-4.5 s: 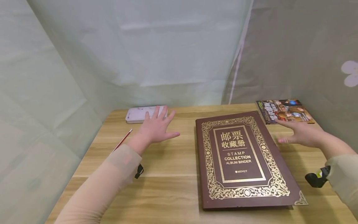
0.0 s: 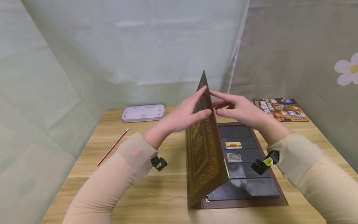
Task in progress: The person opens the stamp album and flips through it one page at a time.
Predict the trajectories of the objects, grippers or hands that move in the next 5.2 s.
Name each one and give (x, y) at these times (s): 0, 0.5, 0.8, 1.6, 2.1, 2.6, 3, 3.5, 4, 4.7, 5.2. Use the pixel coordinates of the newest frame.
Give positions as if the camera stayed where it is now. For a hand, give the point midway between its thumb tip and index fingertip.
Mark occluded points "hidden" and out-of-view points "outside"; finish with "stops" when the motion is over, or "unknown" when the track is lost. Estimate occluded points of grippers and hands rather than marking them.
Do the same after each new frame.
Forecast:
brown stamp album binder: (224, 159) (221, 159) (221, 158) (221, 159) (218, 158) (212, 158) (210, 158) (207, 159) (205, 159) (202, 159) (199, 160)
left hand: (203, 96) (196, 95) (194, 96) (184, 97) (175, 99) (164, 101) (159, 102) (155, 103) (150, 105) (141, 109) (130, 114)
right hand: (207, 101) (197, 101) (195, 102) (203, 105) (210, 107) (220, 114) (231, 120) (240, 127) (245, 135) (251, 142) (251, 144)

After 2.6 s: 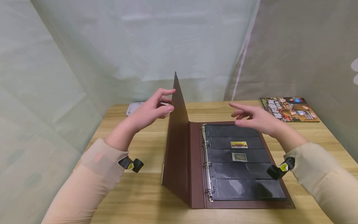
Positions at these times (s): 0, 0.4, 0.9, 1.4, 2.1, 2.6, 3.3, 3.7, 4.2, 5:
brown stamp album binder: (217, 159) (214, 159) (212, 159) (209, 159) (206, 159) (203, 159) (201, 161) stops
left hand: (169, 99) (164, 100) (159, 101) (154, 103) (145, 106) (134, 112) (120, 125) (118, 133) (121, 138) (125, 146)
right hand: (227, 113) (237, 119) (246, 127) (252, 135) (257, 142) stops

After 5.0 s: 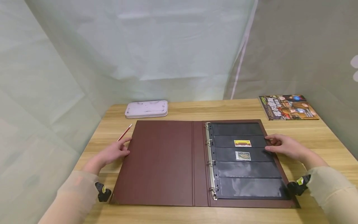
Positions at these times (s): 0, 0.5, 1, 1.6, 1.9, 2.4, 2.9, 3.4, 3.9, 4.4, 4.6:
right hand: (259, 143) (259, 143) (259, 143) (259, 142) (260, 142) (261, 140) (262, 138) (263, 130) (263, 124) (261, 118) (259, 114)

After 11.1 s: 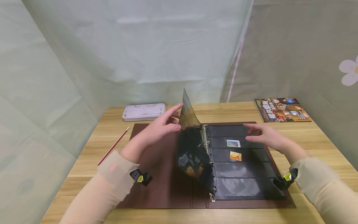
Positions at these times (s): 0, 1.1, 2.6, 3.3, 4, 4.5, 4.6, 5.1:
left hand: (176, 115) (151, 130) (146, 148) (149, 151) stops
right hand: (239, 132) (250, 143) (251, 143) (251, 143) (251, 142) (251, 142) (251, 142) (254, 141)

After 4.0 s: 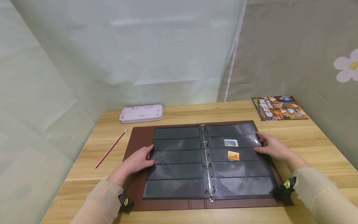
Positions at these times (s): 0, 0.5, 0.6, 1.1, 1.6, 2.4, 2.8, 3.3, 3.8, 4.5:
right hand: (249, 141) (249, 141) (249, 141) (251, 140) (253, 137) (253, 132) (252, 127) (250, 120) (245, 115) unknown

